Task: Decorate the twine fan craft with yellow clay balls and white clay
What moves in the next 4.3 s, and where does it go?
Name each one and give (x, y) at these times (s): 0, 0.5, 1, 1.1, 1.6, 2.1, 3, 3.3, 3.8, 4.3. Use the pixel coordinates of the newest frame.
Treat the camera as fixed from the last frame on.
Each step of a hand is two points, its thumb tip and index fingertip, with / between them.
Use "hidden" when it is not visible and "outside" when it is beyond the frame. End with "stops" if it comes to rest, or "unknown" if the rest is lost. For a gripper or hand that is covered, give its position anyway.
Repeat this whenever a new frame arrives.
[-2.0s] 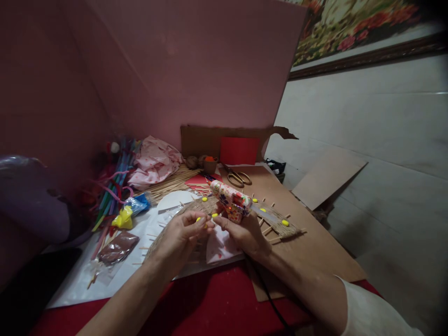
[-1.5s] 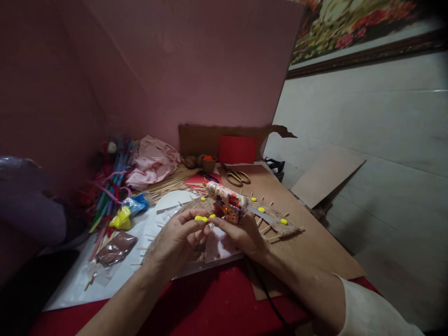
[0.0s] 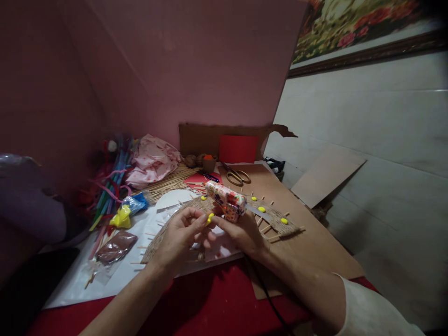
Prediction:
floral hot glue gun: (227, 200) (228, 195) (227, 195) (229, 194) (230, 192) (225, 198) (232, 188) (229, 189) (219, 197) (211, 202)
yellow clay lump: (209, 219) (190, 216) (194, 219) (193, 219) hidden hidden hidden hidden hidden hidden
small yellow clay ball: hidden (211, 217) (212, 215) (214, 214) (217, 211) (203, 212) (183, 207) (177, 206) hidden hidden
left hand: (210, 216)/(207, 220) (202, 213)/(197, 211) (210, 218)/(209, 215) (206, 218)/(207, 212) (206, 213)/(205, 207) (204, 212)/(204, 219) (194, 205)/(189, 213) (187, 203)/(182, 202) (179, 195)/(180, 204) (167, 189)/(172, 203)
right hand: (213, 217)/(211, 216) (214, 213)/(215, 206) (215, 210)/(216, 204) (217, 209)/(214, 204) (219, 207)/(219, 205) (216, 211)/(215, 223) (225, 197)/(219, 198) (225, 196)/(218, 201) (219, 199)/(217, 212) (209, 206)/(216, 224)

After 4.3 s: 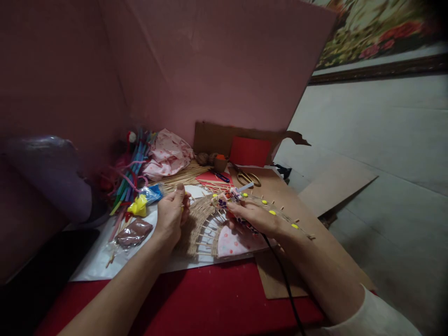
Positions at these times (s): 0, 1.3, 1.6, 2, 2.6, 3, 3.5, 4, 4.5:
floral hot glue gun: (228, 199) (221, 203) stops
left hand: (188, 182)/(189, 196) (192, 192)/(186, 194) (193, 192)/(187, 192) (194, 192)/(187, 191) (194, 191)/(188, 192) (195, 192)/(189, 193) stops
right hand: (226, 203)/(231, 221) (219, 207)/(229, 225) stops

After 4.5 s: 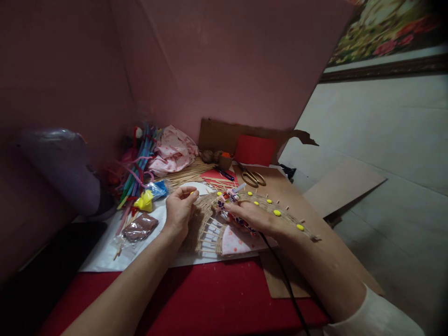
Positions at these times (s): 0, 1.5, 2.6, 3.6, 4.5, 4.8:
floral hot glue gun: (226, 200) (239, 197) stops
small yellow clay ball: (192, 194) (210, 206) hidden hidden hidden (210, 206)
left hand: (203, 190)/(196, 190) (210, 205)/(211, 207) (213, 204)/(206, 209) (210, 205)/(211, 207) (208, 205)/(209, 208) (211, 203)/(210, 204)
right hand: (224, 203)/(231, 221) (241, 193)/(229, 203) stops

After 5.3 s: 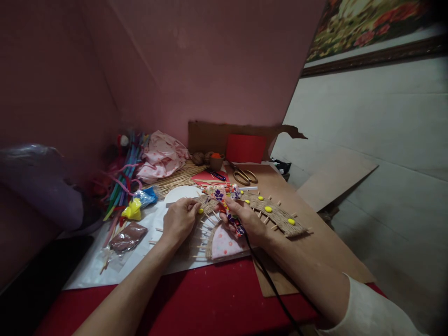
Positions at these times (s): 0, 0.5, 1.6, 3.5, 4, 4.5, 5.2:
floral hot glue gun: (225, 199) (225, 199) (215, 192) (189, 207) (191, 206) (200, 200) (228, 188)
yellow clay lump: hidden hidden (157, 196) hidden hidden hidden (208, 208)
left hand: (198, 204)/(199, 206) (199, 204)/(198, 209) (166, 194)/(162, 188) unknown
right hand: (226, 197)/(216, 208) (226, 197)/(216, 208) (215, 190)/(210, 210) (181, 212)/(197, 228) (184, 208)/(197, 229) (200, 200)/(199, 218) (210, 207)/(209, 204)

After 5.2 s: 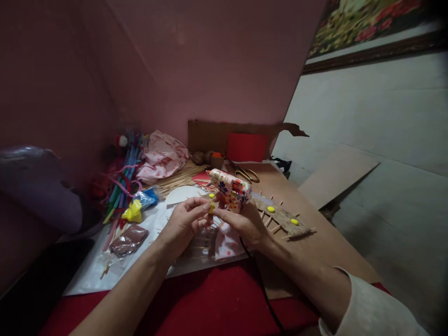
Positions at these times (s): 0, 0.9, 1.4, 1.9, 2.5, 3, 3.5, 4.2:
floral hot glue gun: (231, 189) (227, 191) (229, 188) (239, 180) (237, 183) stops
small yellow clay ball: hidden hidden (216, 208) (220, 200) (204, 199) (200, 205) (200, 202) (202, 205)
left hand: (212, 205)/(211, 205) (214, 210)/(208, 209) (207, 206)/(203, 201) (203, 198)/(201, 203) (209, 202)/(206, 202) (202, 196)/(204, 202) (205, 200)/(210, 197) (210, 206)/(207, 201)
right hand: (213, 208)/(212, 205) (212, 212)/(212, 208) (216, 209)/(215, 203) (223, 198)/(224, 189) (222, 198)/(218, 195) (224, 195)/(222, 193) (220, 199)/(221, 195) (222, 198)/(222, 190)

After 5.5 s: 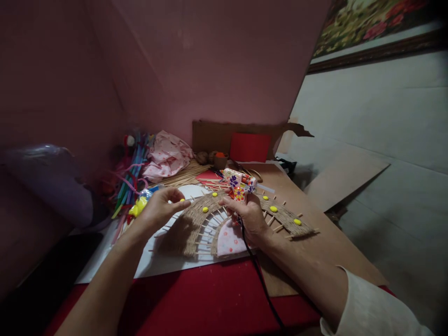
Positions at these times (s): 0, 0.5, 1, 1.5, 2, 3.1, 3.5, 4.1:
small yellow clay ball: (182, 201) (182, 204) (183, 208) (183, 211) (183, 215) (185, 216) stops
left hand: (193, 204)/(187, 204) (190, 200)/(184, 205) (189, 202)/(189, 204) (185, 213)/(186, 210) (182, 216)/(183, 213) (187, 207)/(182, 211) (189, 213)/(181, 219) (186, 213)/(181, 214)

